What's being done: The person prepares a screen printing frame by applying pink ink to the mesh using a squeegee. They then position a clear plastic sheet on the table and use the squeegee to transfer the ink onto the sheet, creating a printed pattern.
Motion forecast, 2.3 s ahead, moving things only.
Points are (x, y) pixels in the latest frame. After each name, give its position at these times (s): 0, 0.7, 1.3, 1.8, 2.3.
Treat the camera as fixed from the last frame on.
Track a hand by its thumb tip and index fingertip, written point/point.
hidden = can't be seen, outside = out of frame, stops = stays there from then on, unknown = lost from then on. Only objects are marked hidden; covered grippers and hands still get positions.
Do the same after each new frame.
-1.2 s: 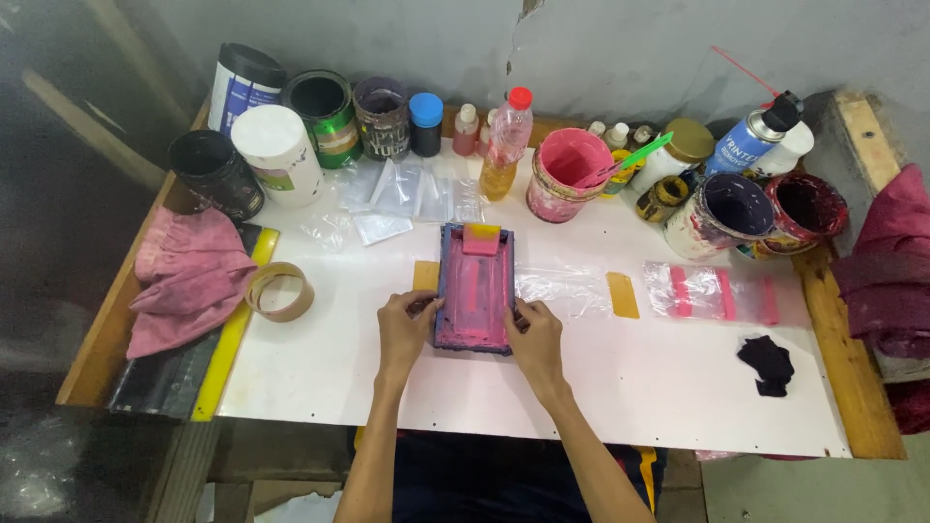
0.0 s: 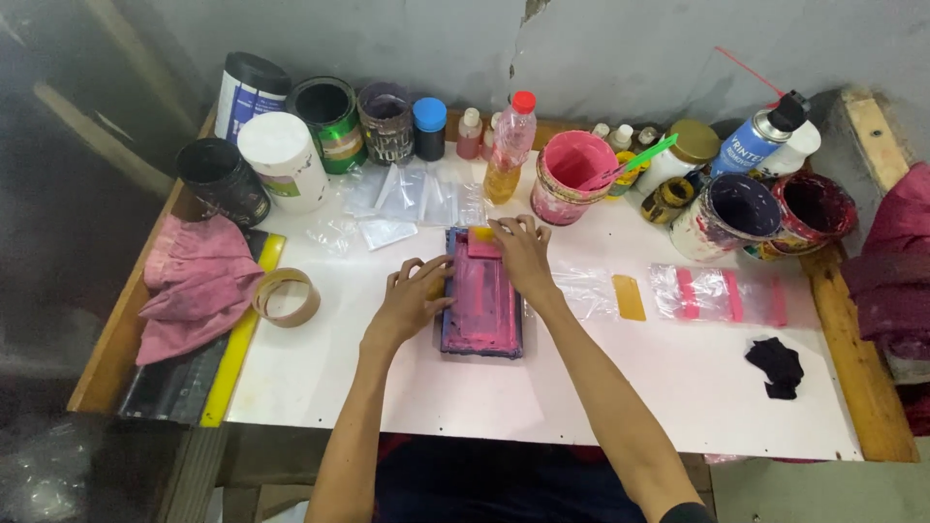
small yellow squeegee with pink ink: (484, 240) (483, 259) (482, 250) (486, 245) (479, 271)
right hand: (497, 237)/(488, 224) (494, 262)/(483, 254) (494, 253)/(486, 248) (497, 246)/(491, 243) (495, 274)/(483, 269)

